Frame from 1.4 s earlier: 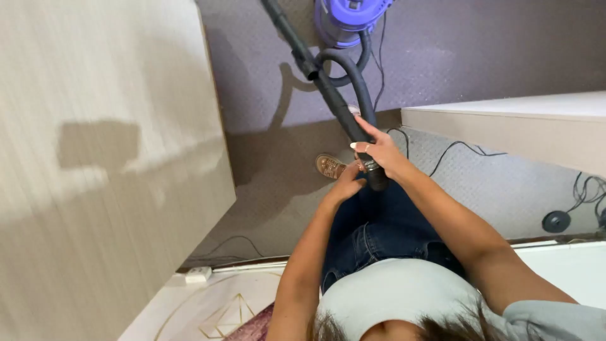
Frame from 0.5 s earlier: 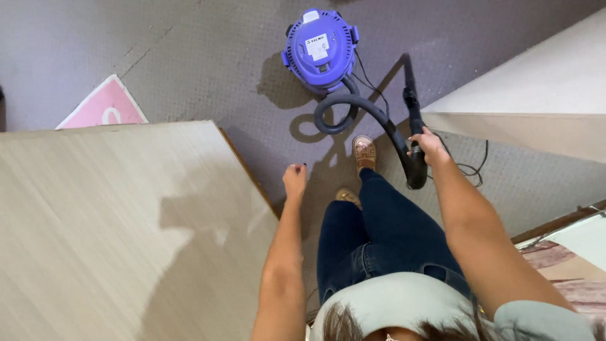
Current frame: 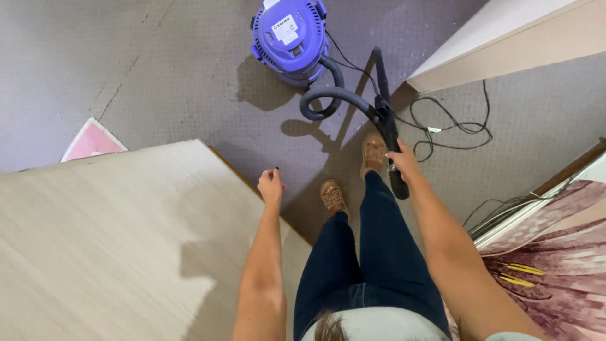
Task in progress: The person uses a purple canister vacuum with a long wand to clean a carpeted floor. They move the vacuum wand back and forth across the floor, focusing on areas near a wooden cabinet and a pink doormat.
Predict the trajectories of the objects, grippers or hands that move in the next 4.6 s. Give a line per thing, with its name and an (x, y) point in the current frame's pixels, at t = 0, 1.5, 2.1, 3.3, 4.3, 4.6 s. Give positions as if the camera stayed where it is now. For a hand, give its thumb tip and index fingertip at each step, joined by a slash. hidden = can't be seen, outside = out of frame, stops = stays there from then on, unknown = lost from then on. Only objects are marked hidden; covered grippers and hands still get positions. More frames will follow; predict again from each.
purple canister vacuum: (291, 40) (292, 34) (270, 82) (252, 130) stops
black vacuum wand with hose: (387, 128) (384, 106) (389, 104) (350, 59) (400, 152) (393, 157)
left hand: (278, 171)/(280, 175) (251, 49)/(247, 46) (241, 107)/(236, 109) (346, 150)/(344, 144) (337, 225)/(336, 208) (344, 229)/(346, 212)
right hand: (386, 155)/(398, 142) (385, 134)/(392, 119) (389, 132)/(397, 117) (350, 81)/(356, 63) (398, 169)/(406, 159) (397, 175)/(405, 163)

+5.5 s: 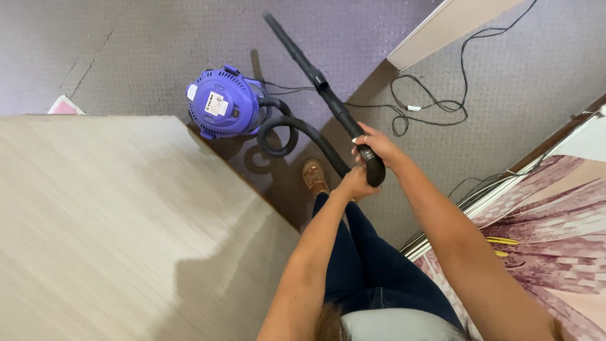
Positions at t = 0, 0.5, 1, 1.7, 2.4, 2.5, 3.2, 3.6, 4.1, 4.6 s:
black vacuum wand with hose: (339, 110) (323, 89) (324, 49) (368, 93) (354, 131) (356, 132) (378, 134) (390, 134) (409, 147) (446, 188)
left hand: (380, 190)/(373, 181) (389, 167)/(375, 158) (315, 179)/(309, 173) (389, 205)/(377, 182) (355, 248)/(343, 236) (355, 248)/(344, 234) (358, 243)/(349, 223) (356, 243)/(353, 221) (357, 241)/(361, 219) (368, 254)/(375, 234)
right hand: (354, 142)/(357, 123) (354, 125)/(360, 117) (333, 91)/(317, 96) (374, 113)/(380, 119) (358, 163)/(358, 142) (360, 164)/(362, 143) (379, 160)/(384, 143) (385, 161)/(391, 147) (402, 175)/(410, 161) (424, 205)/(440, 196)

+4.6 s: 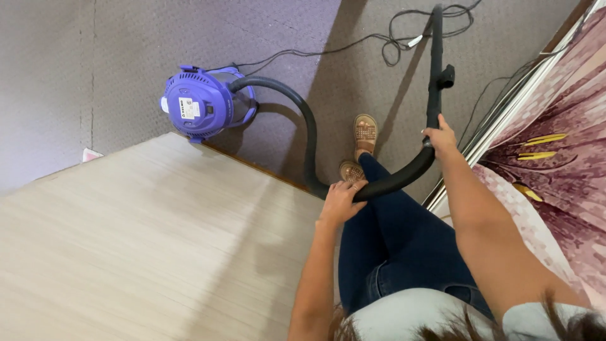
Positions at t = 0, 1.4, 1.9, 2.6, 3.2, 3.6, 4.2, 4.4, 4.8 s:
black vacuum wand with hose: (434, 104) (393, 132) (424, 120) (446, 28) (475, 42) (406, 67) outside outside (292, 28)
left hand: (366, 203)/(367, 181) (345, 226)/(347, 209) (367, 222)/(366, 205) (405, 153)/(410, 122) (418, 163)/(426, 132) (378, 187)/(371, 163) (338, 156)/(326, 148) (322, 160)/(313, 152) (330, 157)/(324, 139)
right hand: (417, 132)/(435, 115) (390, 161)/(398, 142) (415, 151)/(426, 132) (434, 68)/(441, 46) (460, 79)/(467, 59) (404, 102)/(408, 81) (337, 34)/(336, 7) (328, 36)/(326, 10) (319, 44)/(309, 28)

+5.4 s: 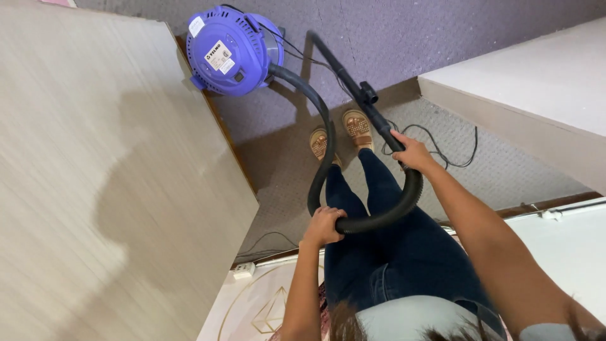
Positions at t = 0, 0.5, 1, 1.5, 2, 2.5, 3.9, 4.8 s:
black vacuum wand with hose: (377, 119) (383, 34) (351, 78) (374, 78) (408, 67) (392, 105) (366, 137) outside
left hand: (343, 237)/(346, 220) (364, 187)/(354, 171) (364, 209)/(356, 190) (355, 216)/(348, 194) (368, 201)/(361, 183) (351, 214)/(350, 193) (228, 290)/(228, 276) (217, 174)/(221, 164)
right hand: (392, 157)/(392, 133) (392, 70)/(397, 43) (364, 110)/(364, 86) (378, 116)/(385, 92) (407, 105)/(418, 84) (394, 132)/(403, 114) (373, 167)/(379, 142) outside

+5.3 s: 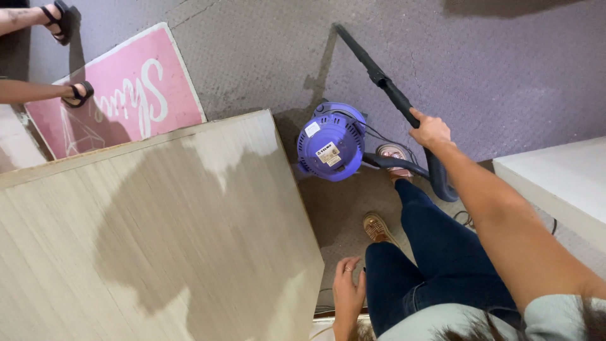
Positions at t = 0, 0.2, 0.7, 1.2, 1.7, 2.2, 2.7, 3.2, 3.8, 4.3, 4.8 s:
black vacuum wand with hose: (398, 99) (398, 100) (395, 101) (410, 97) (403, 92) (393, 100) (390, 107) (390, 95) (414, 73) (538, 106) (459, 135)
left hand: (361, 272)/(361, 260) (365, 267)/(364, 256) (366, 263)/(365, 251) (363, 260)/(364, 248) (370, 258)/(369, 247) (366, 261)/(366, 249) (365, 262)/(364, 250) (370, 259)/(369, 248) (370, 255)/(370, 243) (372, 254)/(374, 244) (352, 257)/(356, 246)
right hand: (413, 130)/(412, 109) (415, 132)/(413, 111) (412, 133)/(409, 111) (428, 130)/(427, 109) (425, 122)/(418, 101) (410, 134)/(407, 111) (408, 139)/(406, 117) (407, 125)/(401, 103) (433, 104)/(422, 83) (522, 137)/(540, 120) (458, 169)/(461, 149)

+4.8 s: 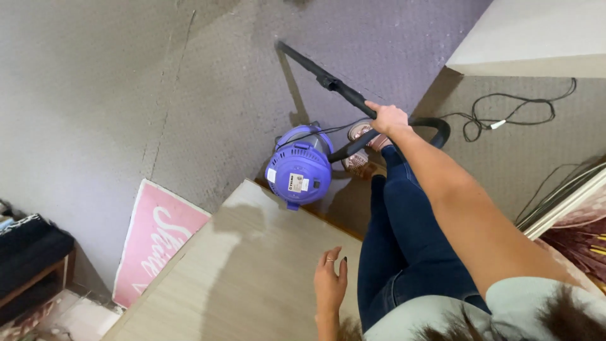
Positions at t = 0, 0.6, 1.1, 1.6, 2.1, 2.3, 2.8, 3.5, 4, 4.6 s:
black vacuum wand with hose: (351, 96) (434, 92) (418, 94) (386, 115) (415, 136) (432, 132) (475, 148) (503, 139) (481, 151) (500, 181)
left hand: (343, 260)/(341, 248) (355, 274)/(354, 263) (358, 274)/(357, 262) (365, 277)/(362, 265) (414, 286)/(407, 272) (441, 295)/(430, 282) (476, 317)/(464, 304) (483, 316)/(470, 302) (490, 324)/(475, 309) outside
right hand: (374, 120)/(365, 102) (426, 124)/(438, 105) (419, 126)/(425, 104) (401, 144)/(398, 121) (444, 162)/(431, 140) (457, 162)/(449, 139) (514, 174)/(495, 151) (540, 167)/(525, 141) (511, 184)/(500, 156) (513, 213)/(511, 185)

